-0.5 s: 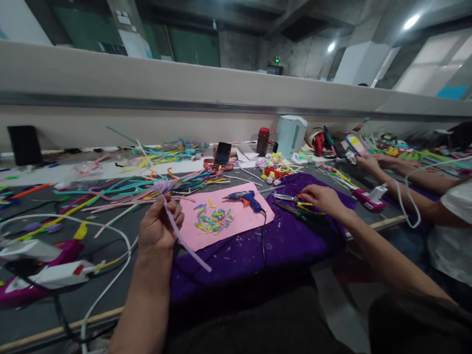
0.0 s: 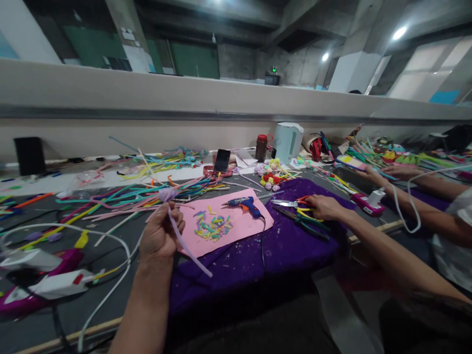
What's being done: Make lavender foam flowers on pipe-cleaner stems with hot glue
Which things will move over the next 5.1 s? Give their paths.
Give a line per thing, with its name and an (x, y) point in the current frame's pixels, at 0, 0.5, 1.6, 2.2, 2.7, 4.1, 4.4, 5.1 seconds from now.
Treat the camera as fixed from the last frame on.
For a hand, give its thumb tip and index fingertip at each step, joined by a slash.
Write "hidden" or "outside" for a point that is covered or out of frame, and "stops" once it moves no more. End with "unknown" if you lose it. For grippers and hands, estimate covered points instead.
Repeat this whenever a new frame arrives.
lavender flower on pipe-cleaner stem: (167, 197) (179, 202) (208, 195) (205, 195) (204, 195) (203, 196) stops
scissors with red and yellow handles: (299, 206) (312, 199) (230, 211) (229, 212) (229, 211) (229, 211) (242, 208) (230, 211)
left hand: (171, 205)/(176, 206) (180, 211)/(184, 211) (213, 205)/(213, 208) (212, 204)/(214, 209) (214, 205)/(214, 209) (214, 205)/(213, 209) (208, 204)/(211, 204) (210, 205)/(212, 210)
right hand: (314, 211)/(307, 203) (310, 207)/(309, 197) (234, 221)/(234, 203) (233, 221)/(236, 207) (234, 220)/(236, 207) (234, 221)/(235, 209) (238, 215)/(239, 206) (235, 220)/(236, 209)

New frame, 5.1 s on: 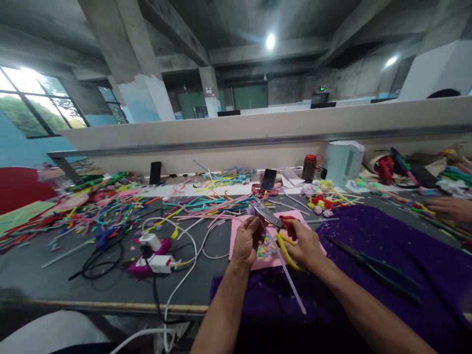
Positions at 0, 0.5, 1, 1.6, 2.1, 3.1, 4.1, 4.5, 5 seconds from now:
lavender flower on pipe-cleaner stem: (253, 210) (254, 212) (254, 211) (255, 210) (270, 217) (252, 217) stops
scissors with red and yellow handles: (278, 228) (278, 228) (278, 227) (279, 228) (294, 216) (282, 229) (281, 230) (295, 223) (282, 232)
left hand: (261, 219)/(262, 224) (262, 220)/(262, 225) (262, 221)/(261, 224) (261, 220)/(263, 221) (277, 226)/(278, 226) (262, 221)/(261, 228) (262, 221)/(260, 230) (261, 221)/(261, 216) (259, 221)/(260, 221)
right hand: (282, 238)/(283, 227) (283, 238)/(283, 226) (282, 239)/(282, 226) (281, 238)/(282, 231) (282, 233)/(280, 226) (283, 241)/(285, 227) (283, 243)/(284, 229) (289, 229)/(287, 229) (282, 246)/(286, 236)

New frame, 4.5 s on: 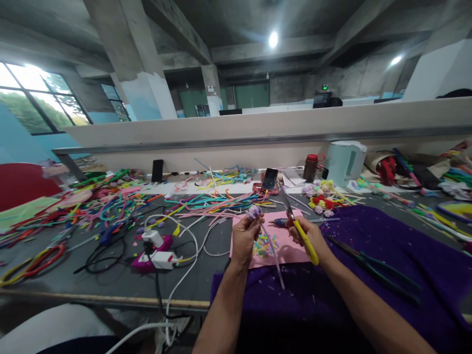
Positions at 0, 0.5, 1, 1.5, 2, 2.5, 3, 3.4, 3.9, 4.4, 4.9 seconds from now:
scissors with red and yellow handles: (296, 222) (282, 231) (280, 231) (280, 230) (280, 230) (285, 231) (280, 232) stops
left hand: (262, 220)/(262, 215) (260, 219)/(260, 220) (260, 220)/(260, 223) (259, 219)/(259, 224) (259, 218)/(258, 224) (257, 217)/(258, 214) (259, 219)/(259, 221) stops
right hand: (289, 228)/(288, 228) (282, 244)/(287, 234) (279, 245)/(286, 234) (280, 243)/(286, 233) (282, 242)/(285, 233) (282, 240)/(289, 237) (278, 242)/(288, 238) (279, 243)/(286, 239) stops

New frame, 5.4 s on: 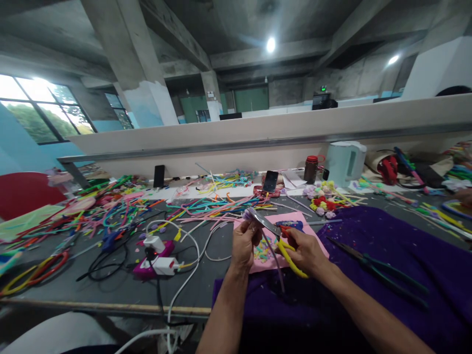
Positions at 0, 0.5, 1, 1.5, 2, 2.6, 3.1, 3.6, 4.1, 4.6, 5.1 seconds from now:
lavender flower on pipe-cleaner stem: (249, 215) (249, 215) (247, 214) (247, 216) (249, 215) (250, 218) (257, 214) (284, 222) (275, 218) (273, 208) (273, 213)
scissors with red and yellow handles: (280, 235) (279, 237) (285, 236) (286, 237) (288, 234) (294, 230) (339, 227) (366, 237) stops
left hand: (259, 223)/(258, 225) (258, 223)/(257, 223) (256, 220)/(257, 217) (256, 225)/(256, 224) (254, 224)/(255, 222) (255, 228)/(257, 228) (260, 225)/(263, 225) (287, 232)/(286, 233) (278, 228)/(280, 229) (276, 219)/(278, 217) (280, 222)/(276, 228)
right hand: (281, 247)/(284, 240) (279, 248)/(286, 245) (282, 244)/(287, 239) (283, 247)/(288, 243) (284, 244)/(288, 239) (288, 237)/(295, 237) (338, 229)/(350, 228) (376, 243)/(366, 229) (371, 237)/(368, 227) (280, 216)/(275, 216) (280, 220)/(276, 224)

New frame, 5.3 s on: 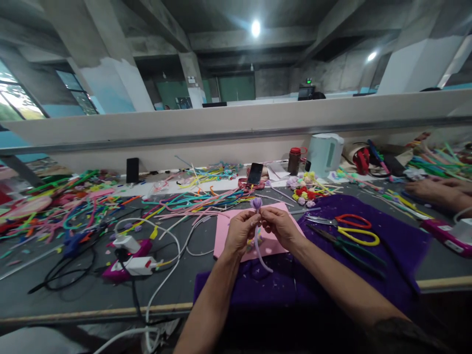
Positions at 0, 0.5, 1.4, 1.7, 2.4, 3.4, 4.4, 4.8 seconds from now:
lavender flower on pipe-cleaner stem: (257, 205) (282, 189) (258, 218) (259, 218) (256, 215) (258, 214) stops
left hand: (261, 215)/(257, 221) (281, 234)/(281, 241) (267, 226)/(266, 213) (265, 224)/(263, 212) (261, 219)/(258, 209) (263, 222)/(258, 211) (264, 226)/(258, 211) (267, 227)/(260, 211)
right hand: (261, 214)/(259, 216) (282, 197)/(278, 201) (265, 222)/(264, 226) (265, 221)/(264, 227) (263, 221)/(261, 223) (263, 221)/(262, 224) (263, 224)/(267, 230) (265, 220)/(265, 226)

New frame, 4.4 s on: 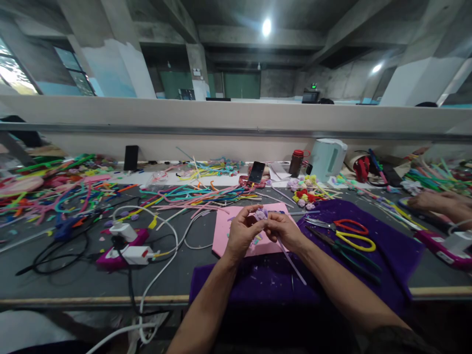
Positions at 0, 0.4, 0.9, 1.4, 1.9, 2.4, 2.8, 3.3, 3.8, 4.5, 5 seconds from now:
lavender flower on pipe-cleaner stem: (261, 214) (264, 214) (253, 207) (253, 207) (253, 207) (256, 204) (254, 205) stops
left hand: (268, 223)/(262, 208) (270, 225)/(264, 208) (258, 213)/(259, 211) stops

